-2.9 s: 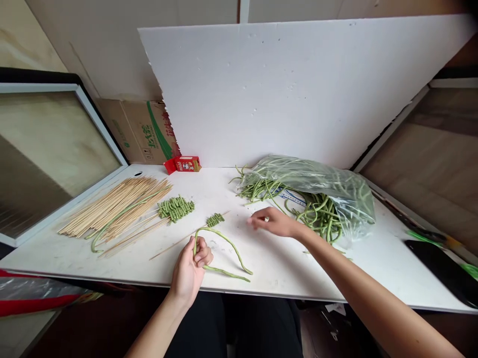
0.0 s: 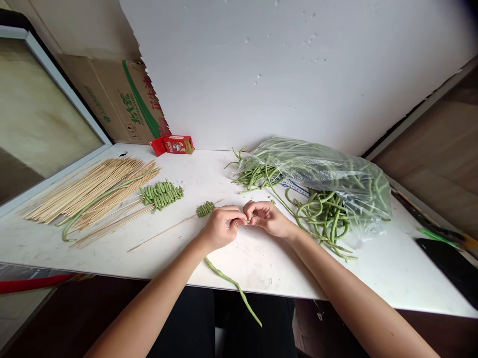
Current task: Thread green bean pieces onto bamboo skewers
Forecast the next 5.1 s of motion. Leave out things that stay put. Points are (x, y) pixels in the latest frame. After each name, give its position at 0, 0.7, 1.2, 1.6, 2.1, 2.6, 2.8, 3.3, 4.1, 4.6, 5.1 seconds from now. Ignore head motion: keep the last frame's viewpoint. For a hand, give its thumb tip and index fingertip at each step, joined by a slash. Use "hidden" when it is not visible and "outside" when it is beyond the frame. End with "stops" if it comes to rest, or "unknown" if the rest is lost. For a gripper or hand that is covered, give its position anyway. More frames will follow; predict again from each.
long green bean: (208, 263) (200, 263) (203, 263) (205, 261) (205, 265) (206, 263) (206, 263) (206, 262) (217, 241) (216, 245) (215, 245)
left hand: (242, 216)/(245, 224) (229, 200)/(236, 198) (239, 209)/(239, 204) (238, 207)/(241, 205) (244, 213)/(245, 214) (234, 205)/(236, 208) (233, 201)/(234, 203) (233, 201)/(236, 200) (248, 197)/(248, 196) (248, 200)/(249, 197) (244, 204)/(248, 209)
right hand: (246, 223)/(251, 222) (242, 219)/(240, 216) (243, 208)/(242, 207) (243, 209)/(244, 206) (245, 209)/(246, 214) (243, 212)/(243, 212) (241, 212)/(240, 212) (237, 215)/(238, 216) (255, 195)/(254, 195) (250, 198)/(250, 198) (247, 204)/(249, 208)

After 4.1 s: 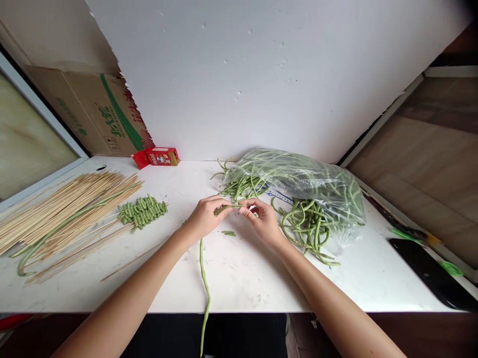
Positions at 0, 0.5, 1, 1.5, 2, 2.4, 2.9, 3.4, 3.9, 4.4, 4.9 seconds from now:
left hand: (233, 210)/(233, 209) (232, 214)/(233, 210) (229, 218)/(233, 223) (219, 209)/(223, 213) (223, 207)/(224, 203) (229, 215)/(229, 205) (229, 214)/(230, 209) (230, 218)/(232, 216) (223, 211)/(227, 214) (225, 211)/(226, 207) (230, 221)/(233, 209)
right hand: (239, 209)/(239, 207) (235, 212)/(235, 211) (231, 218)/(234, 221) (235, 218)/(237, 220) (225, 229)/(226, 228) (231, 215)/(230, 212) (233, 212)/(235, 212) (231, 218)/(231, 217) (229, 219)/(230, 222) (226, 225)/(228, 228) (228, 217)/(229, 220)

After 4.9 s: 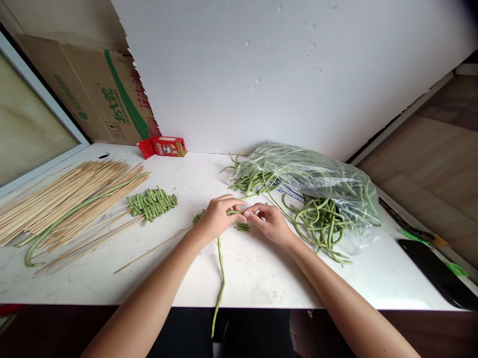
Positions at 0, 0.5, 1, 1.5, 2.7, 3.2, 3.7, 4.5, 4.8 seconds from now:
long green bean: (220, 255) (228, 245) (221, 251) (217, 246) (231, 212) (232, 215) (233, 219) (230, 208) (232, 208)
left hand: (245, 216)/(248, 205) (243, 210)/(246, 206) (242, 214)/(249, 217) (241, 207)/(243, 205) (244, 209)/(244, 207) (248, 214)/(249, 212) (254, 223)/(253, 224) (242, 207)/(245, 201) (243, 208)/(244, 202)
right hand: (245, 212)/(244, 215) (248, 209)/(248, 206) (248, 214)/(247, 217) (245, 215)/(242, 209) (251, 207)/(249, 204) (249, 212)/(249, 211) (251, 217)/(253, 221) (244, 218)/(241, 216) (251, 207)/(245, 217)

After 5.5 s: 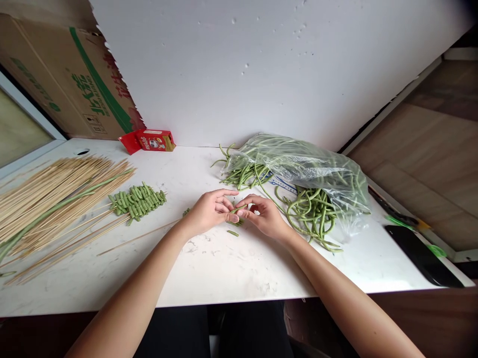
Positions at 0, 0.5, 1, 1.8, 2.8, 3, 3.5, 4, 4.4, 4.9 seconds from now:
long green bean: (232, 211) (227, 214) (223, 206) (211, 227) (227, 214) (228, 215) (218, 205) (216, 199) (213, 194) (212, 193)
left hand: (242, 219)/(239, 194) (243, 219)/(241, 218) (236, 209)/(235, 205) (238, 218)/(237, 186) (242, 218)/(237, 221) (242, 221)/(238, 224) (233, 207)/(230, 209) (230, 199)/(228, 198) (226, 195)/(225, 195) (228, 192)/(223, 198)
right hand: (237, 212)/(236, 207) (239, 214)/(242, 214) (241, 210)/(238, 208) (236, 216)/(237, 191) (238, 211)/(238, 215) (239, 212)/(239, 218) (246, 206)/(244, 208) (239, 207)/(239, 214) (243, 203)/(241, 218) (237, 207)/(225, 202)

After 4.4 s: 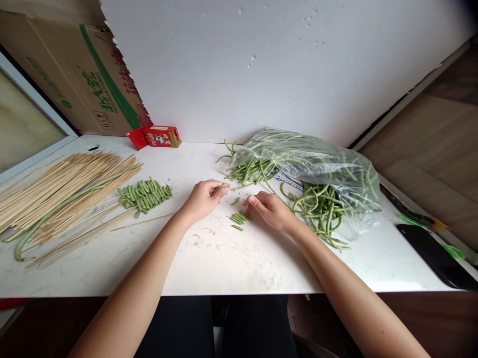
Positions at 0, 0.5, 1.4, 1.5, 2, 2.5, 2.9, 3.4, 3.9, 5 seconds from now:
long green bean: (218, 189) (217, 188) (235, 199) (238, 201) (233, 200) (232, 206) (221, 198) (234, 198) (238, 200) (235, 205)
left hand: (231, 189)/(230, 190) (233, 186)/(228, 193) (237, 202)/(238, 187) (240, 205)/(240, 189) (245, 203)/(243, 201) (247, 210)/(246, 211) (240, 203)/(240, 202) (238, 202)/(240, 185) (245, 209)/(242, 197) (247, 208)/(243, 211)
right hand: (248, 198)/(246, 213) (242, 202)/(230, 197) (244, 205)/(243, 189) (242, 207)/(241, 198) (245, 203)/(245, 201) (246, 206)/(246, 208) (247, 205)/(245, 201) (243, 207)/(246, 204) (245, 204)/(244, 200) (243, 203)/(245, 207)

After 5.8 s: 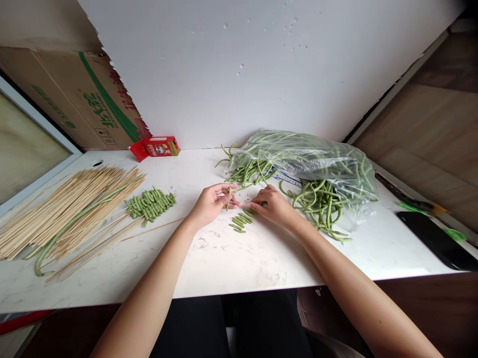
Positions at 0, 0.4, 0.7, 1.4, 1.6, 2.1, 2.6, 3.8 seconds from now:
long green bean: (229, 198) (237, 198) (241, 198) (245, 204) (243, 207) (233, 208) (235, 201) (234, 208)
left hand: (239, 194)/(236, 189) (243, 198)/(237, 195) (246, 201)/(240, 196) (246, 205)/(244, 206) (244, 208)/(244, 213) (242, 208)/(241, 212) (242, 203)/(239, 198) (232, 206)/(237, 207)
right hand: (246, 205)/(249, 207) (241, 209)/(241, 193) (247, 202)/(246, 199) (246, 204)/(248, 205) (244, 208)/(246, 211) (249, 216)/(251, 218) (261, 188)/(263, 188) (279, 170)/(272, 178)

